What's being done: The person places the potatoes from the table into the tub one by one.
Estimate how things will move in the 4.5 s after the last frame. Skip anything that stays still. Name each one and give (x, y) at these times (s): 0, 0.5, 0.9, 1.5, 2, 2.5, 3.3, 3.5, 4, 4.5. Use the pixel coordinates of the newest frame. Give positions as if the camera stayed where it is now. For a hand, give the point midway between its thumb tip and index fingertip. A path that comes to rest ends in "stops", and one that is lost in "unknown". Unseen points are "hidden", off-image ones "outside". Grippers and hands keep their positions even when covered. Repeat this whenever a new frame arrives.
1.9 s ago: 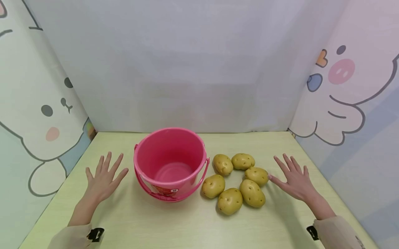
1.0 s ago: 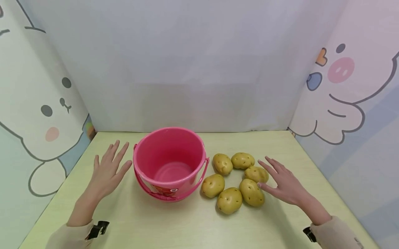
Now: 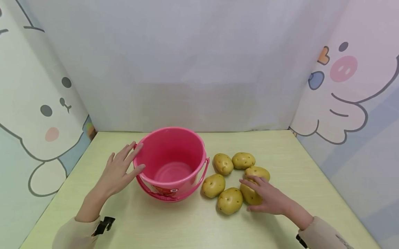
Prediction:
yellow potato: (252, 192) (252, 192) (251, 192) (252, 192) (254, 187) (254, 185) (256, 178) (257, 175) (257, 166) (255, 156)
right hand: (245, 197) (247, 198) (246, 197) (247, 197) (249, 192) (250, 190) (252, 183) (253, 180) (253, 170) (251, 161)

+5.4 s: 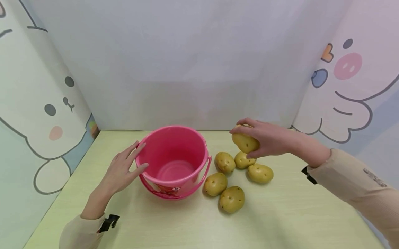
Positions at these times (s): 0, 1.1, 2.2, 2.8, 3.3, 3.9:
yellow potato: (246, 140) (214, 130) (183, 131) (172, 137) (171, 140) (168, 175)
right hand: (240, 146) (207, 134) (174, 134) (162, 140) (160, 144) (163, 141)

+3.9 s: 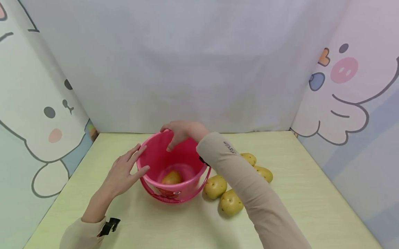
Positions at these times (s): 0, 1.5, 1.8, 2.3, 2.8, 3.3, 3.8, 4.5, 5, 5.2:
right hand: (163, 143) (200, 134) (206, 135) (216, 142) (228, 149) (240, 158) (249, 167) (256, 176) stops

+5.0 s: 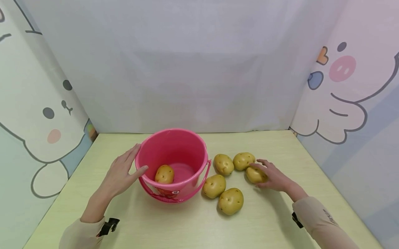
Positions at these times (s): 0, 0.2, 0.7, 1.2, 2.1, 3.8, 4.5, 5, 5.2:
yellow potato: (257, 175) (257, 175) (257, 175) (257, 175) (259, 174) (250, 176) (246, 165) (243, 154) (241, 150)
right hand: (254, 178) (254, 178) (254, 178) (254, 178) (257, 178) (247, 181) (243, 171) (240, 160) (238, 155)

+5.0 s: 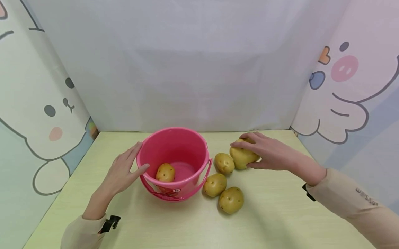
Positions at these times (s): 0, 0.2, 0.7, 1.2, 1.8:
yellow potato: (245, 153) (243, 148) (235, 140) (225, 132) (212, 128)
right hand: (241, 159) (239, 154) (232, 146) (221, 137) (207, 132)

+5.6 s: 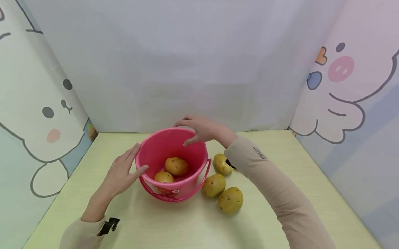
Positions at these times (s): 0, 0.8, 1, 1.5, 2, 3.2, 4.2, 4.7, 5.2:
right hand: (179, 137) (200, 137) (208, 137) (224, 144) (233, 152) (240, 163) (238, 162) (240, 162) (243, 162)

